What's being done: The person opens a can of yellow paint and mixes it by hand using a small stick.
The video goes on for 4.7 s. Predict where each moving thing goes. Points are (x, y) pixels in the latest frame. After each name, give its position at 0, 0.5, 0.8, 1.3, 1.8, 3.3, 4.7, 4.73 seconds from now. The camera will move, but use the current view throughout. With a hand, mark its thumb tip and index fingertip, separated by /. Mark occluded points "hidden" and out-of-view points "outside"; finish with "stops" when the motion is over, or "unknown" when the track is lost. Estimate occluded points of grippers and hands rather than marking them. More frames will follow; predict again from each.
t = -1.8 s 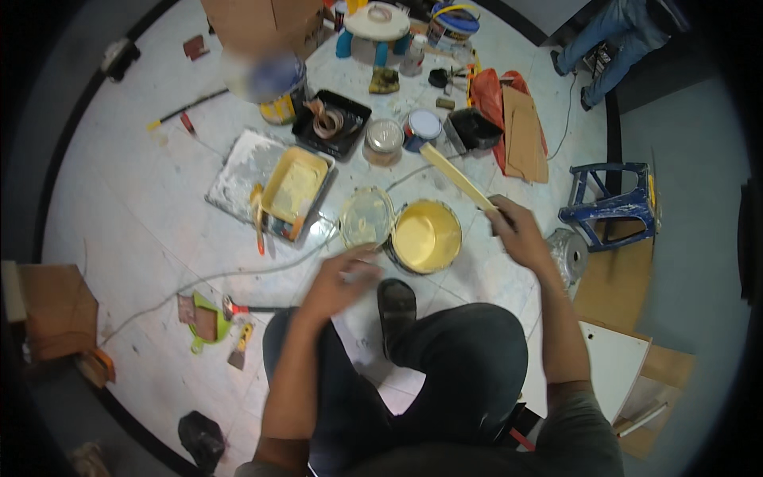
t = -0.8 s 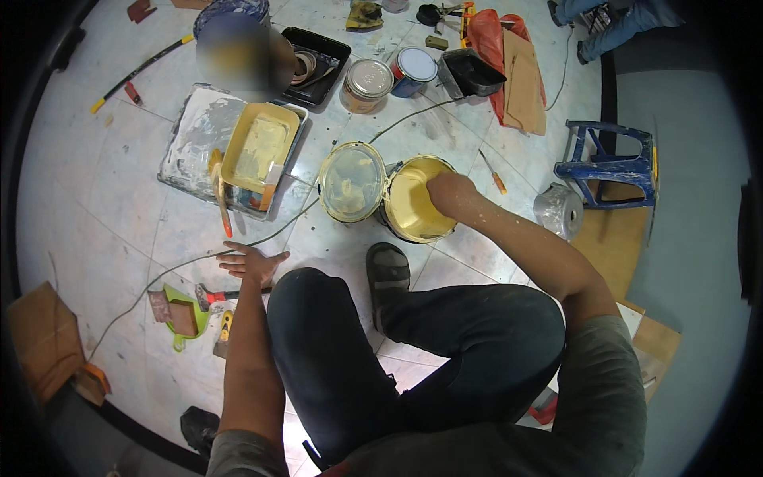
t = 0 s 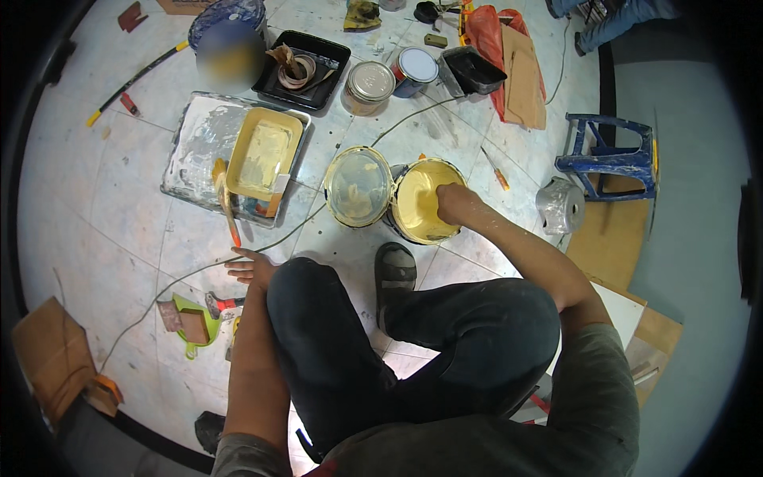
paint-coated wooden stirring stick: (438, 191) (435, 180) (426, 206) hidden hidden (426, 180) (404, 188) (408, 183)
left hand: (251, 262)/(236, 249) (237, 260)/(222, 249) (240, 260)/(227, 248) (267, 257)/(239, 248) (290, 272)/(227, 257) (262, 319)/(251, 282) (251, 300)/(244, 281) (254, 299)/(246, 281)
right hand: (441, 204)/(441, 200) (441, 196)/(440, 192) (436, 215)/(431, 210) (448, 208)/(449, 206) (421, 196)/(417, 188) (429, 198)/(429, 193) (409, 201)/(409, 197) (415, 201)/(416, 197)

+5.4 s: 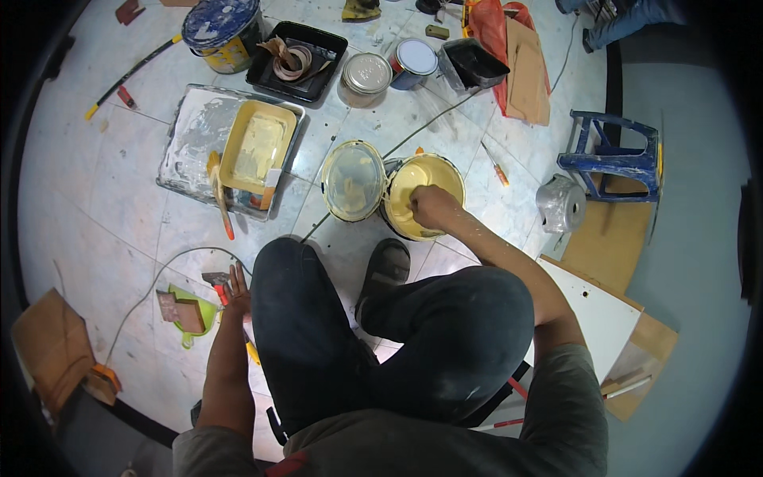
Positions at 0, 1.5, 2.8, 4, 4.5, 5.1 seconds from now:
paint-coated wooden stirring stick: (410, 205) hidden (434, 203) (424, 202) (426, 191) hidden
right hand: (420, 201)/(422, 200) (428, 188)/(433, 186) (438, 198)/(444, 197) (424, 197)/(431, 197) (432, 193)/(438, 195) (424, 188)/(424, 189)

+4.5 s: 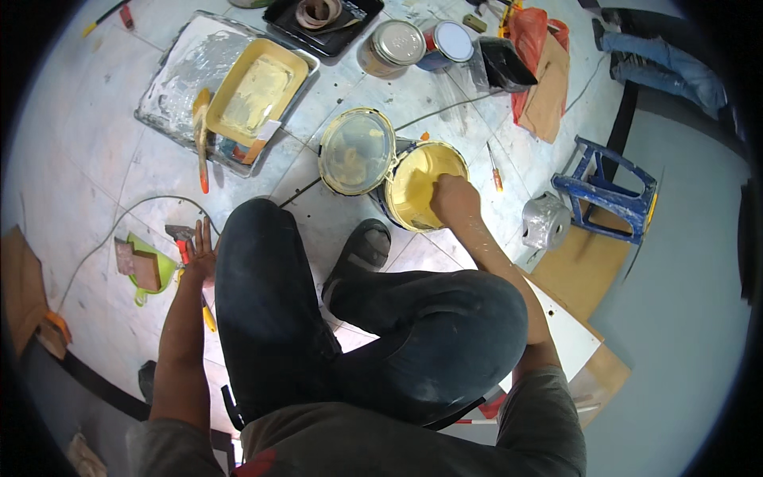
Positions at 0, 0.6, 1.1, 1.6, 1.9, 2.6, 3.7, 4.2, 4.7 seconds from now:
left hand: (229, 257)/(227, 229) (206, 236)/(210, 217) (206, 235)/(208, 219) (206, 225)/(208, 215) (206, 224)/(209, 215) (216, 231)/(215, 215) (223, 242)/(210, 217) (220, 245)/(210, 220) (213, 236)/(218, 219)
right hand: (440, 188)/(445, 192) (433, 181)/(432, 181) (423, 185)/(422, 180) (414, 187)/(414, 187) (408, 182)/(410, 180) (424, 185)/(423, 185) (428, 195)/(429, 196) (409, 204)/(407, 201) (406, 198)/(402, 190)

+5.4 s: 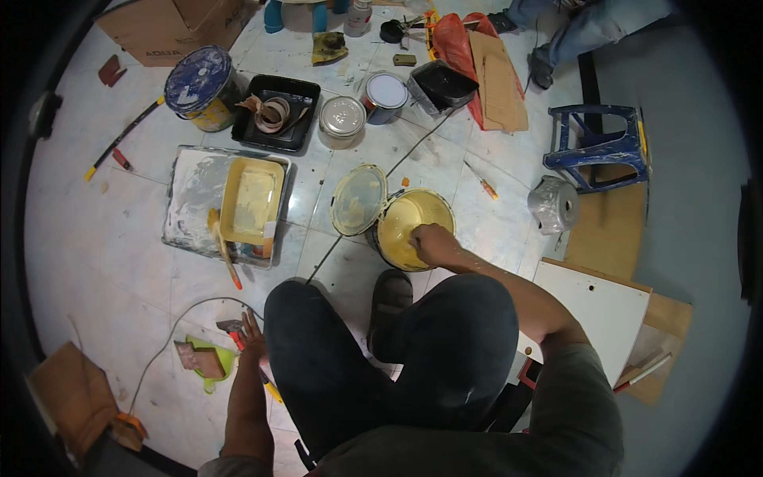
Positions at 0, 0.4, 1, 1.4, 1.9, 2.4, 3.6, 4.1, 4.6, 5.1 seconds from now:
paint-coated wooden stirring stick: (412, 242) (420, 219) (417, 227) (411, 245) (433, 215) (423, 214) (410, 215) (428, 213) (428, 231) (421, 218)
right hand: (418, 242)/(420, 241) (424, 229)/(426, 227) (418, 233)/(421, 231) (419, 245)/(420, 245) (433, 221)/(438, 217) (427, 216)/(431, 218) (415, 219)/(419, 220) (428, 220)/(432, 218) (439, 238)/(440, 236) (431, 231)/(431, 230)

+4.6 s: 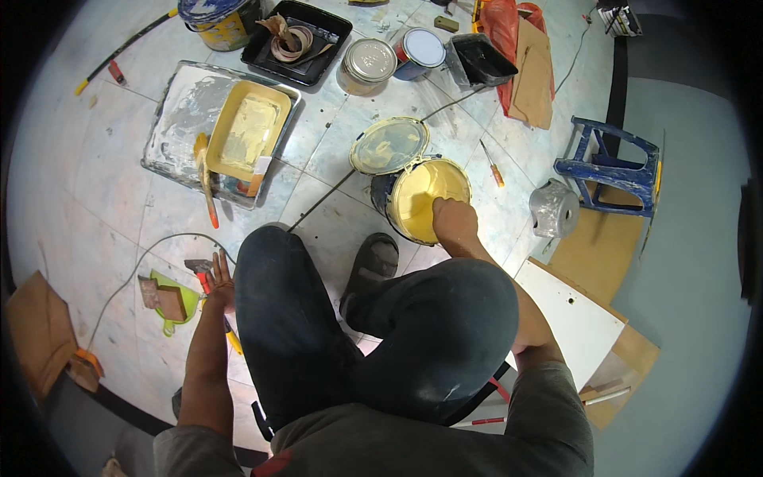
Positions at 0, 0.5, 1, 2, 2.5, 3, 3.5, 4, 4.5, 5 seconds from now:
paint-coated wooden stirring stick: (432, 203) (428, 187) (432, 205) (438, 182) (415, 216) hidden hidden hidden (451, 220) (474, 230)
right hand: (441, 212)/(443, 211) (436, 203)/(435, 203) (435, 214)/(439, 212) (437, 193)/(440, 193) (416, 222)/(420, 222) (438, 202)/(435, 201) (431, 202)/(432, 201) (435, 211)/(433, 209) (447, 243)/(454, 232) (480, 254)/(492, 233)

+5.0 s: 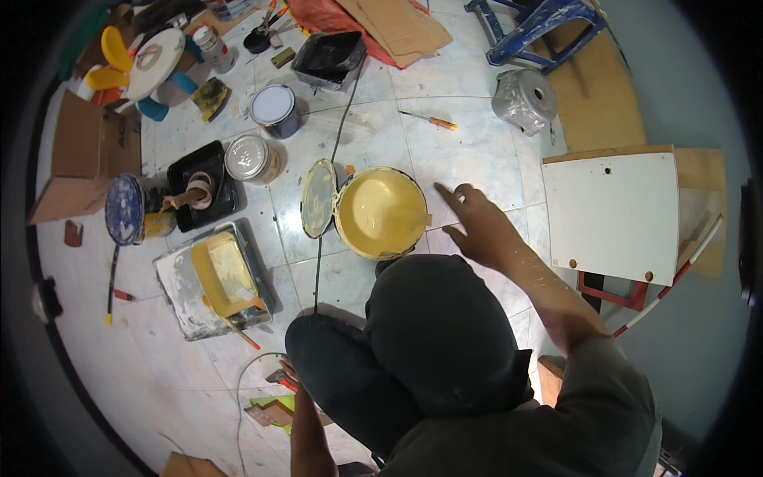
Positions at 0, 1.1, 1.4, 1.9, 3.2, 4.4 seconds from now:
left hand: (309, 369)/(293, 351) (321, 354)/(315, 353) (352, 402)/(339, 394) outside unknown
right hand: (452, 225)/(448, 197) (571, 265)/(567, 239) (622, 341)/(624, 333) (647, 353)/(644, 354) unknown

